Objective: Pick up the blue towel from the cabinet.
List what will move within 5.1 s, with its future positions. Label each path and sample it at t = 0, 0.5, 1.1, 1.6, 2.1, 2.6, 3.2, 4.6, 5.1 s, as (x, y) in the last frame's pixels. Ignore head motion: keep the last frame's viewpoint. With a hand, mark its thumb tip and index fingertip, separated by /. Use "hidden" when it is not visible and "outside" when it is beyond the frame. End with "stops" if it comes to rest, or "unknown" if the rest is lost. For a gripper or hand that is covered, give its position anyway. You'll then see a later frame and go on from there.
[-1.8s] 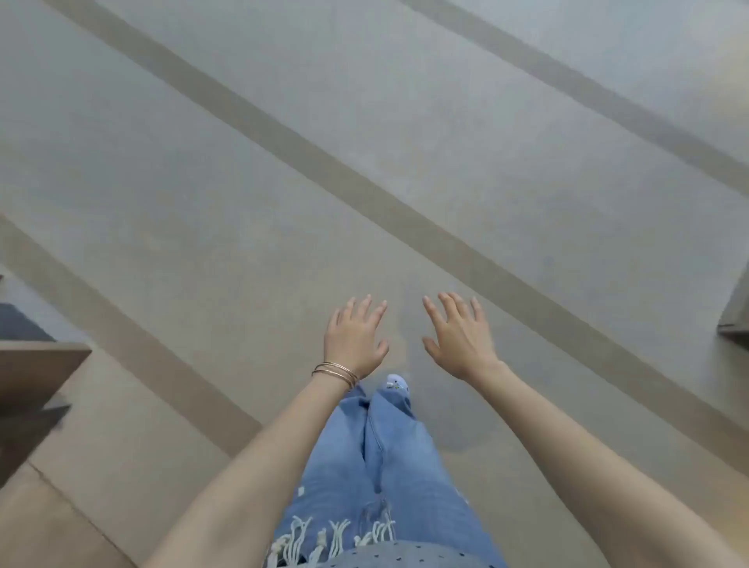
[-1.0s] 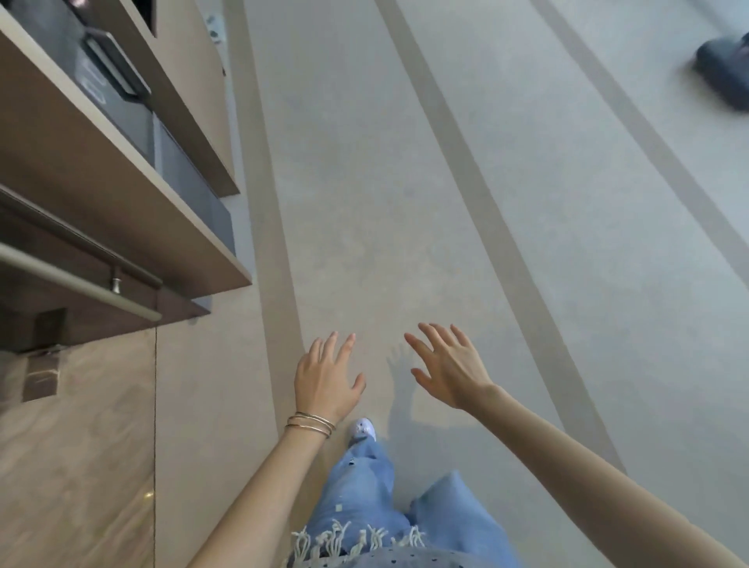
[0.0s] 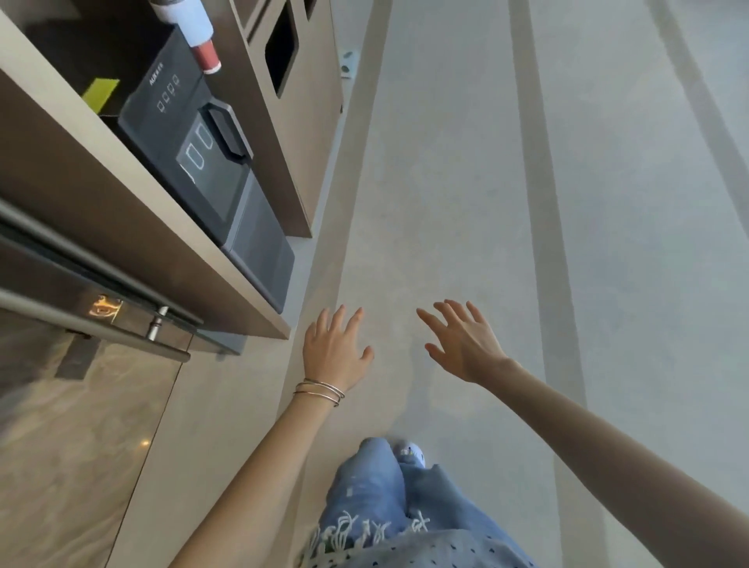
left hand: (368, 343)/(358, 305) (353, 213)/(341, 184) (351, 113)/(340, 91) (329, 47)/(313, 26) (282, 1)/outside outside outside outside outside
right hand: (425, 341)/(421, 304) (387, 209)/(383, 181) (379, 106)/(371, 84) (364, 39)/(352, 20) outside outside outside outside outside

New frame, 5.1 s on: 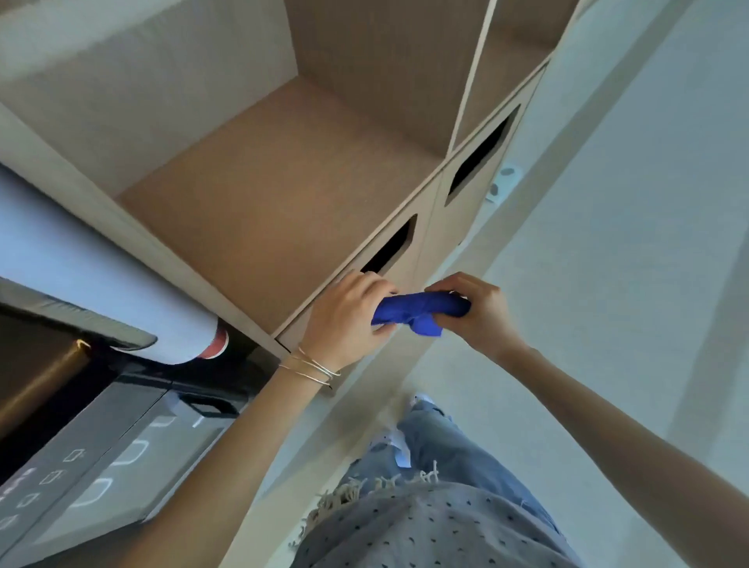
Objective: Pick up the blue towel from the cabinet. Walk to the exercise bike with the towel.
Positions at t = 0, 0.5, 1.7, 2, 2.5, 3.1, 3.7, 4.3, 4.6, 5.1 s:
blue towel: (420, 310) (573, 458) outside outside outside hidden hidden hidden hidden hidden
left hand: (389, 323)/(391, 295) (525, 445)/(544, 415) outside outside outside unknown
right hand: (441, 315)/(429, 296) (596, 494)/(597, 468) outside outside outside unknown

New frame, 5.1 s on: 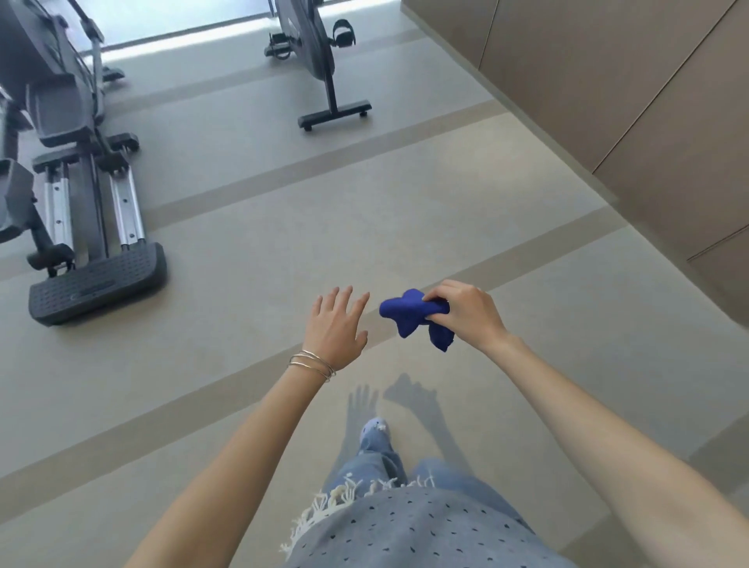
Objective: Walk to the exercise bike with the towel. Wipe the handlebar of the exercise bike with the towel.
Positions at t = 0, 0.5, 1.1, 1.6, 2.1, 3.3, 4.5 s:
blue towel: (417, 314) (409, 228) (396, 124) (334, 61) (302, 38) outside outside
left hand: (364, 328)/(364, 289) (362, 233)/(359, 205) (358, 131)/(349, 109) (306, 75)/(302, 55) (273, 48)/(268, 31) outside outside
right hand: (432, 313)/(427, 307) (417, 212)/(411, 210) (402, 110)/(396, 111) (344, 53)/(339, 54) (306, 29)/(302, 29) outside outside

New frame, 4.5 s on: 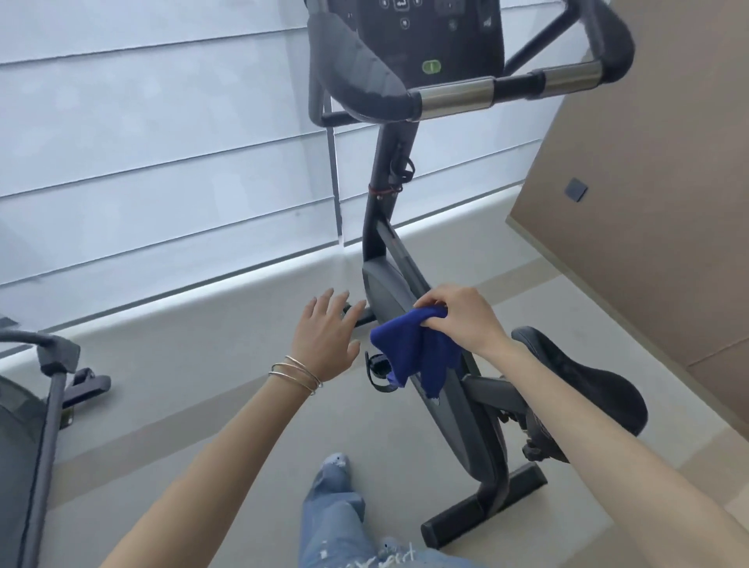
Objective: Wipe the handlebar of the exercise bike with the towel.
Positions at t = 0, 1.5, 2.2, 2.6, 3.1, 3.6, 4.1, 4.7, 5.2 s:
blue towel: (415, 348) (439, 144) (474, 142) (423, 158) (447, 91) (444, 125) (454, 122) (453, 114) (448, 116)
left hand: (358, 339)/(361, 296) (390, 120)/(399, 86) (401, 122)/(408, 89) (387, 115)/(404, 89) (388, 116)/(400, 80) (390, 116)/(401, 90) (389, 116)/(399, 87) (392, 117)/(400, 85) (401, 118)/(406, 81)
right hand: (423, 317)/(415, 311) (451, 101)/(450, 90) (490, 113)/(491, 100) (441, 129)/(443, 116) (464, 30)/(471, 10) (468, 68)/(459, 71) (443, 81)/(441, 68) (439, 111)/(444, 71) (438, 112)/(429, 79)

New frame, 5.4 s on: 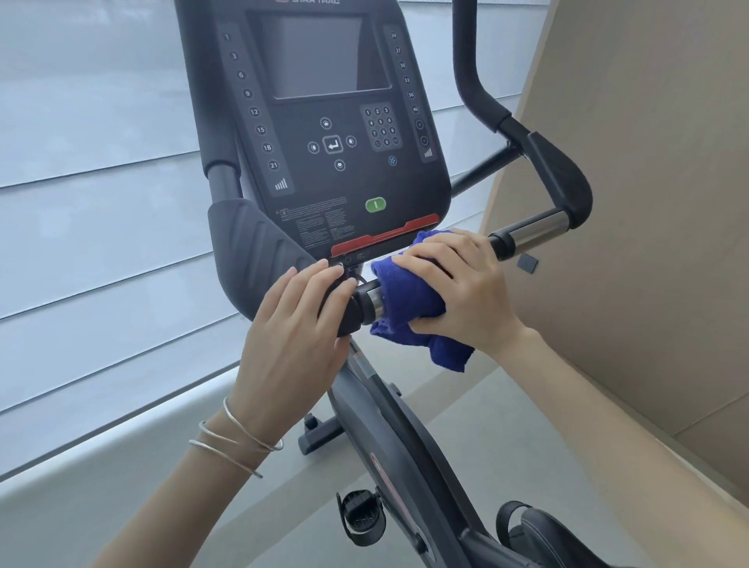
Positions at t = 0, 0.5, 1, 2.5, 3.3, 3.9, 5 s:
blue towel: (417, 301) (439, 302) (436, 335) (451, 331) (451, 330) (399, 297) (429, 288)
left hand: (337, 329)/(341, 285) (337, 331)/(338, 287) (339, 332)/(343, 290) (341, 329)/(347, 286) (338, 330)/(347, 281) (333, 339)/(331, 287) (356, 337)/(345, 287)
right hand: (411, 297)/(403, 255) (439, 289)/(425, 255) (445, 322)/(435, 303) (456, 302)/(461, 287) (482, 280)/(466, 269) (388, 337)/(367, 261) (414, 310)/(403, 257)

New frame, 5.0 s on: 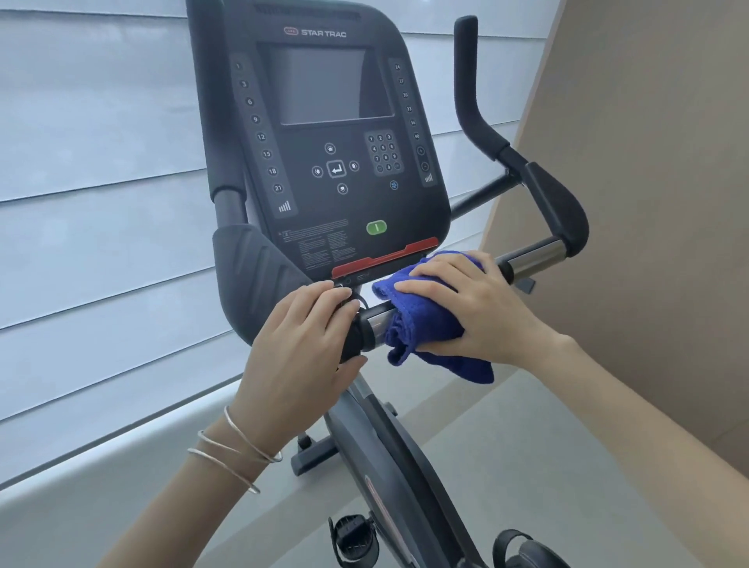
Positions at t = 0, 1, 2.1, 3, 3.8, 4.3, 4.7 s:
blue towel: (428, 316) (401, 321) (489, 371) (526, 267) (549, 259) (552, 319) (517, 319)
left hand: (354, 364)/(345, 314) (348, 359)/(331, 332) (426, 353)/(421, 302) (465, 325)/(466, 288) (462, 306)/(456, 282) (479, 291)/(475, 269) (463, 299)/(461, 281)
right hand: (413, 337)/(402, 284) (396, 346)/(370, 299) (489, 371)/(488, 333) (528, 279)/(519, 242) (566, 268)/(548, 239) (564, 325)/(552, 297) (528, 325)/(530, 294)

